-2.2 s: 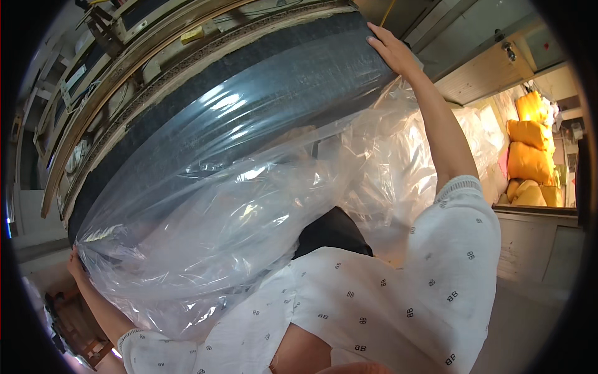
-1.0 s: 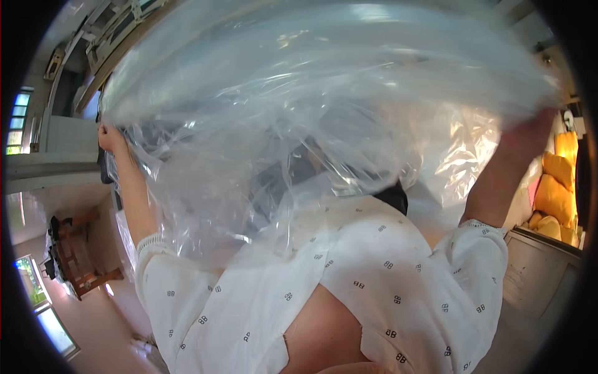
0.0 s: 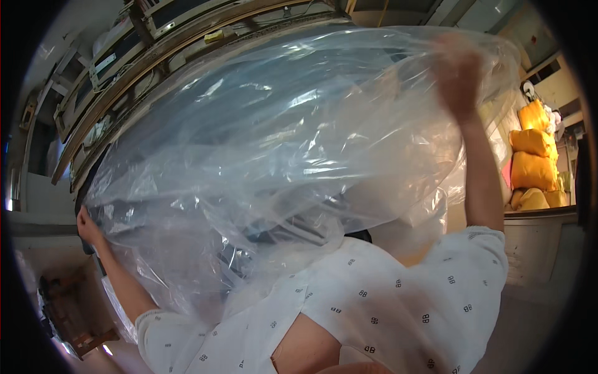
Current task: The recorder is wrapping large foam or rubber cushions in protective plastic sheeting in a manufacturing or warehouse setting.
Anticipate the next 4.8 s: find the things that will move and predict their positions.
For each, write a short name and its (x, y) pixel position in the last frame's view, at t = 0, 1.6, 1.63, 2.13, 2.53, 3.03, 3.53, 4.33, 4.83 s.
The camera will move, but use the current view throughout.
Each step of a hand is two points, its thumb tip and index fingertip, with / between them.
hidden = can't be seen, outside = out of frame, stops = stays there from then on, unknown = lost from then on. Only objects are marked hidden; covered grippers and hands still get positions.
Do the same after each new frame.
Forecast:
large clear plastic sheet: (271, 159) (268, 175) (266, 178) (257, 177) (248, 169) (242, 180) (226, 169) (233, 150) (240, 162)
left hand: (82, 206)/(83, 208) (84, 216)/(81, 218) (86, 212)/(83, 214) (82, 220)/(80, 221) (78, 226)/(77, 226) (86, 279)/(86, 276) (77, 198)/(78, 199) (70, 198)/(74, 197) (72, 186)/(72, 190)
right hand: (442, 56)/(448, 38) (366, 105)/(371, 98) (370, 107)/(374, 102) (358, 103)/(361, 98) (330, 40)/(329, 31) (311, 26)/(311, 25) (328, 14)/(329, 14) (334, 8)/(345, 12) (399, 13)/(389, 16)

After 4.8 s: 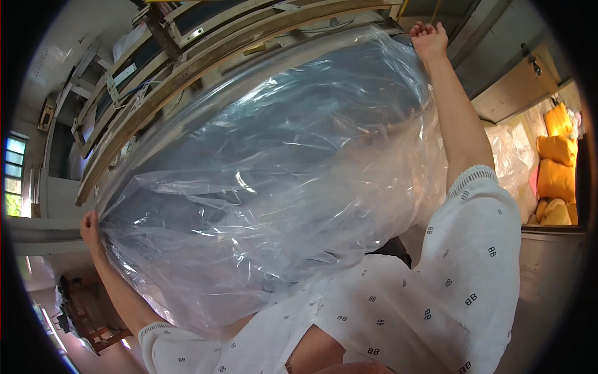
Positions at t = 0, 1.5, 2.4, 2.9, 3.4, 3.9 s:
large clear plastic sheet: (271, 178) (279, 221) (272, 218) (282, 220) (325, 217) (287, 202)
left hand: (92, 213)/(92, 216) (129, 235)/(133, 243) (107, 213)/(106, 217) (107, 211)/(104, 215) (122, 223)/(122, 222) (121, 249)/(121, 247)
right hand: (437, 23)/(427, 27) (383, 44)/(398, 4) (425, 134)/(410, 123) (421, 210)/(415, 209) (496, 69)/(507, 57) (421, 70)/(427, 60)

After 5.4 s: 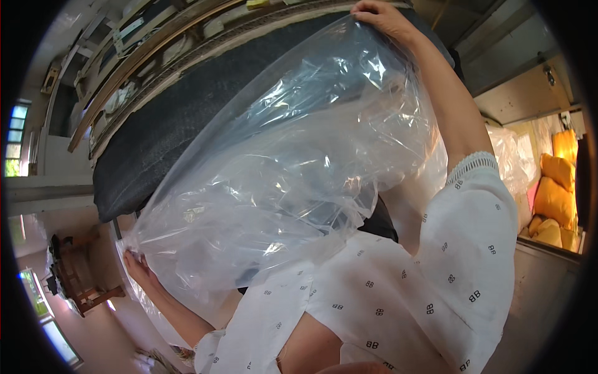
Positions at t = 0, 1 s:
large clear plastic sheet: (285, 173) (254, 136)
left hand: (125, 252)/(125, 248) (99, 135)/(99, 140)
right hand: (358, 17)/(356, 18) outside

